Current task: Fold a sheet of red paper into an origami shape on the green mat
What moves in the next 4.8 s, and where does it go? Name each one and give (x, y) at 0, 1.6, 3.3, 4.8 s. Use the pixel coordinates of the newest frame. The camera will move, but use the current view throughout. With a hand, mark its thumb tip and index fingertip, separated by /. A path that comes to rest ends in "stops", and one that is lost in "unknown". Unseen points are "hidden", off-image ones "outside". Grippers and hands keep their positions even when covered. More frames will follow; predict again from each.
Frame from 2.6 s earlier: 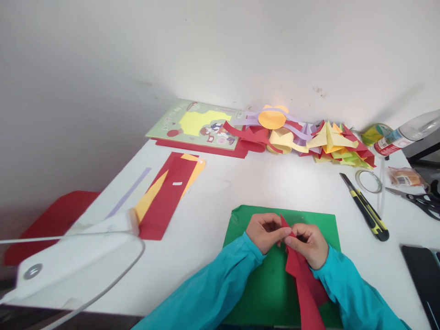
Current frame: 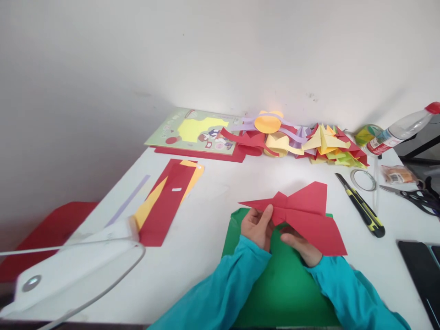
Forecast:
red paper airplane: (297, 212) (308, 212) hidden (294, 247)
left hand: (273, 205)/(269, 205) (290, 218)/(283, 218) unknown
right hand: (285, 234)/(284, 213) (297, 217)/(298, 203) (330, 201)/(334, 196) (284, 227)/(285, 230)

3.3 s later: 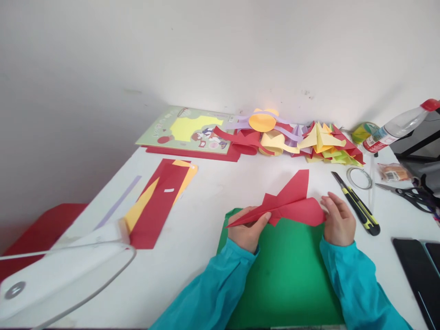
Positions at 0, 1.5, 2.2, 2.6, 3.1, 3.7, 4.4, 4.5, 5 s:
red paper airplane: hidden (288, 248) (284, 247) (284, 247) (279, 231) (275, 210) (287, 206) stops
right hand: (325, 201)/(329, 196) (278, 228)/(280, 230) (277, 236)/(276, 231) (278, 240)/(277, 234) (277, 248)/(277, 239) (293, 222)/(286, 211) (285, 211)/(298, 190) stops

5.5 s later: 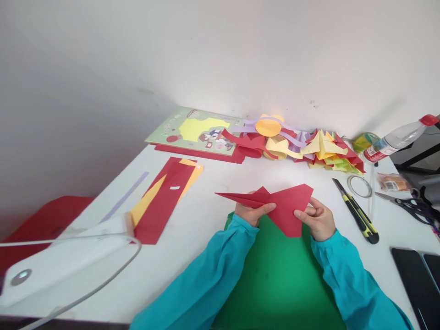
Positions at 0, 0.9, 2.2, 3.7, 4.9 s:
red paper airplane: (278, 202) (287, 201) (290, 253) (285, 253) (285, 252)
right hand: (296, 211)/(298, 192) (302, 205)/(304, 196) (288, 241)/(292, 235) (277, 245)/(279, 241) unknown

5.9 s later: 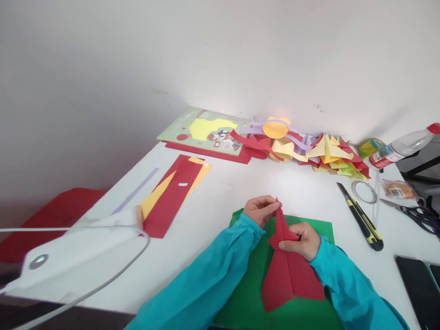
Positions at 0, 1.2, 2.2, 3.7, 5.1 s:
red paper airplane: (287, 260) (289, 257) (294, 259) (291, 228) (292, 214)
left hand: (282, 204)/(278, 205) (291, 219)/(282, 219) (290, 218)/(286, 221) (279, 217)/(280, 212) unknown
right hand: (278, 246)/(291, 248) (283, 239)/(281, 238) (289, 235)/(284, 237) (294, 221)/(295, 213) (296, 226)/(295, 215)

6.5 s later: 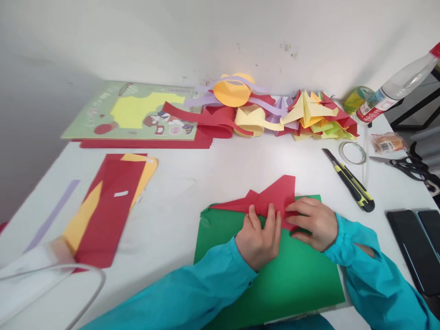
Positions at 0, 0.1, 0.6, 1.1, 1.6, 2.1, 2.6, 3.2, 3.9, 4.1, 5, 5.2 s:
left hand: (275, 227)/(281, 215) (274, 227)/(280, 215) (275, 230)/(284, 217) (276, 237)/(285, 226) (275, 238)/(287, 225) (274, 238)/(287, 226) (274, 240)/(287, 229) (274, 242)/(286, 231) stops
right hand: (290, 234)/(286, 223) (290, 234)/(286, 223) (293, 229)/(291, 232) (290, 222)/(291, 225) (291, 221)/(293, 222) (300, 216)/(297, 216) (298, 219)/(299, 220) (302, 220)/(305, 219) (302, 220)/(304, 218) (298, 216)/(304, 218) (295, 211)/(306, 215) (297, 207)/(306, 215)

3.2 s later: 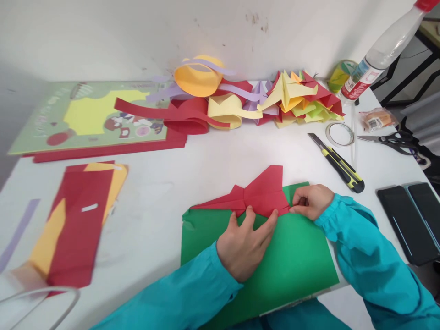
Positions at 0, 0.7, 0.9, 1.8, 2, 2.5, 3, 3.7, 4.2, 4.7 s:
right hand: (291, 209)/(295, 208) (292, 209)/(294, 207) (287, 206)/(294, 207) (284, 201)/(295, 204) (285, 197)/(295, 204) (284, 206)/(296, 205) (279, 207)/(296, 206) (274, 206)/(294, 205) (280, 201)/(296, 205) (289, 209)/(297, 206)

